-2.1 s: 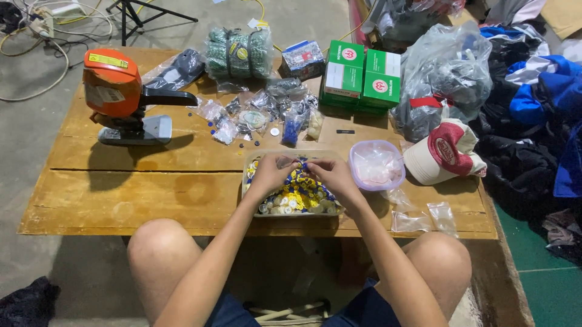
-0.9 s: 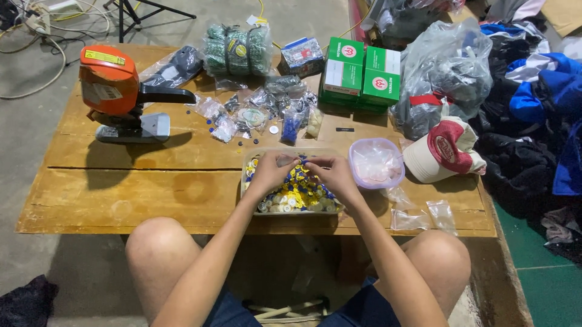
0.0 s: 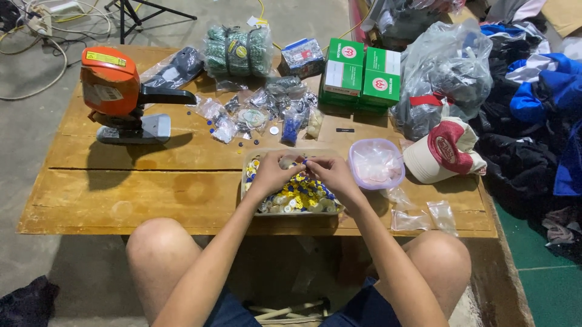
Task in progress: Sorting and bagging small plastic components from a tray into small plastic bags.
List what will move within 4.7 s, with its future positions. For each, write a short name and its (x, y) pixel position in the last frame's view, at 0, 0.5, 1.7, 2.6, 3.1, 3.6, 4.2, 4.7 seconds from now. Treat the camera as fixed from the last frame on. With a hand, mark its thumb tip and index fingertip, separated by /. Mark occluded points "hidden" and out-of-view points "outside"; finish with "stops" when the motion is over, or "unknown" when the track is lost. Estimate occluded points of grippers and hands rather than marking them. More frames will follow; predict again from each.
small clear plastic bag: (287, 163) (284, 159) (293, 166) (296, 174) (297, 176) (298, 166) (297, 176) (293, 175)
left hand: (305, 164)/(305, 157) (301, 160)/(301, 156) (301, 173)/(302, 164) (297, 181)/(303, 180) (300, 188)/(311, 181) (312, 177)/(309, 167) (299, 185)/(298, 172) (288, 180)/(295, 169)
right hand: (305, 163)/(303, 158) (304, 158)/(303, 156) (305, 166)/(300, 160) (299, 178)/(292, 173) (303, 181)/(294, 174) (307, 166)/(306, 161) (312, 184)/(313, 179) (312, 181)/(310, 176)

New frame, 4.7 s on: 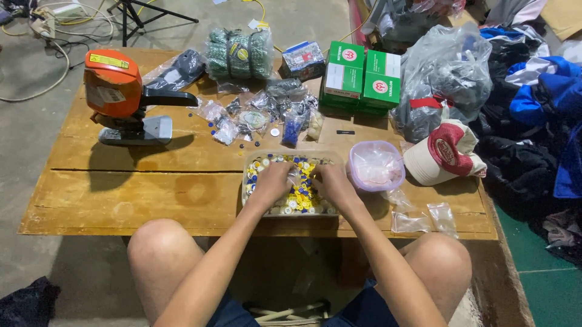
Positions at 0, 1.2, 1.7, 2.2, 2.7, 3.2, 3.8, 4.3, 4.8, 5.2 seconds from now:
left hand: (289, 182)/(295, 171) (293, 180)/(299, 170) (293, 173)/(296, 162) (298, 168)/(300, 159) (305, 168)/(299, 161) (306, 175)/(302, 162) (302, 183)/(302, 172) (304, 184)/(301, 178) (307, 183)/(311, 178) (309, 182)/(309, 166)
right hand: (312, 183)/(310, 178) (312, 178)/(307, 176) (310, 173)/(306, 172) (308, 170)/(308, 167) (305, 171)/(306, 163) (310, 162)/(308, 154) (300, 172)/(298, 163) (302, 178)/(294, 171) (298, 172)/(296, 169) (301, 166)/(302, 164)

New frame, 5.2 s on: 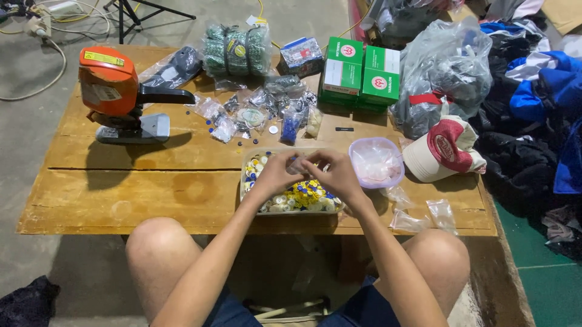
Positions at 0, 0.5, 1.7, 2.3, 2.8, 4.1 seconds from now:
small clear plastic bag: (296, 165) (292, 154) (293, 169) (287, 159) (285, 160) (296, 166)
left hand: (307, 179)/(308, 164) (301, 160)/(295, 147) (296, 174)/(295, 164) (301, 160)/(303, 152) (299, 157)/(303, 151) (301, 145)/(305, 174)
right hand: (299, 164)/(300, 162) (314, 150)/(314, 146) (312, 176)/(312, 170) (314, 162)/(307, 154) (300, 163)/(300, 151) (302, 165)/(297, 154)

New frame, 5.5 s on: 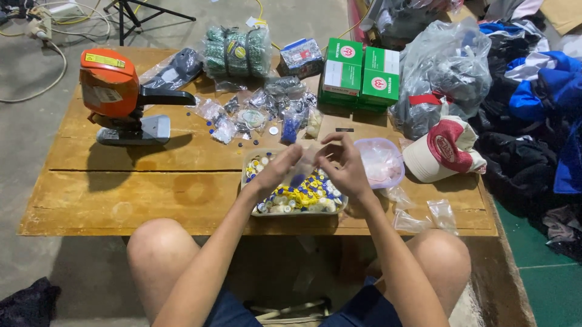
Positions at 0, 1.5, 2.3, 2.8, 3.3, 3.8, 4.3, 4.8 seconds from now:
small clear plastic bag: (301, 167) (294, 175) (296, 180) (283, 170) (278, 164) (286, 175) stops
left hand: (307, 147)/(317, 162) (305, 188)/(298, 167) (310, 192)/(301, 173) (294, 174)/(284, 164) (290, 164)/(279, 166) (286, 182)/(288, 176) stops
right hand: (317, 159)/(323, 141) (328, 187)/(320, 184) (326, 190)/(322, 187) (310, 185)/(307, 179) (314, 180)/(311, 178) (299, 179)/(293, 175) (292, 183)/(290, 181) (295, 179)/(295, 176)

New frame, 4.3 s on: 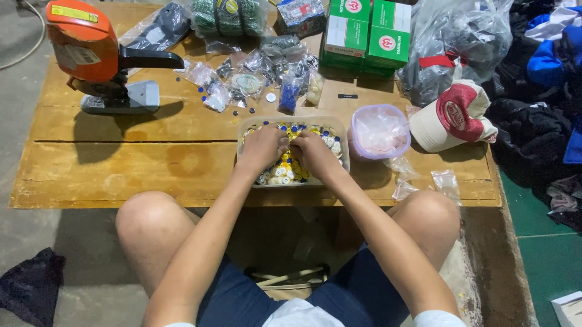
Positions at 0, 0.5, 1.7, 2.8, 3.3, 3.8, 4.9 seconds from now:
small clear plastic bag: (283, 143) (284, 142) (275, 127) (288, 134) (294, 134) stops
left hand: (282, 149)/(286, 141) (283, 149)/(286, 142) (296, 129)/(291, 129) (300, 145)/(297, 99) (304, 150)/(300, 101) (308, 149)/(297, 102) (310, 134)/(307, 122)
right hand: (291, 151)/(288, 148) (294, 146)/(294, 143) (293, 135)/(297, 121) (304, 132)/(301, 121) (315, 133)/(302, 119) (313, 133)/(303, 118) (308, 130)/(306, 105)

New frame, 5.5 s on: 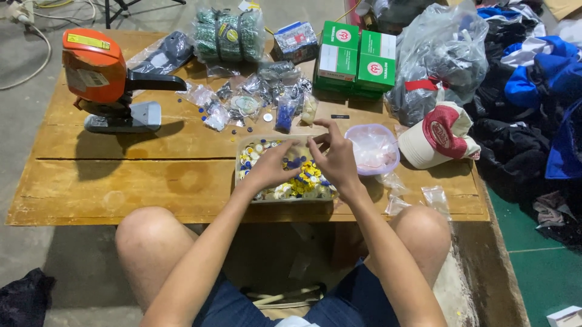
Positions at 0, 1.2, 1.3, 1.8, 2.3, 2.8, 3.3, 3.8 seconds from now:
small clear plastic bag: (294, 158) (286, 152) (286, 145) (285, 148) (279, 143) (276, 145) (281, 158) (282, 158)
left hand: (302, 173)/(301, 144) (296, 142)/(289, 131) (301, 143)/(292, 129) (297, 139)/(291, 129) (288, 128)/(286, 125) (297, 149)/(279, 135) (282, 164)/(285, 154) (285, 162)/(286, 156)
right hand: (307, 142)/(311, 123) (315, 171)/(318, 154) (311, 173)/(317, 157) (308, 165)/(309, 160) (300, 162)/(297, 156) (308, 157)/(303, 145) (298, 163)/(292, 156) (296, 163)/(297, 160)

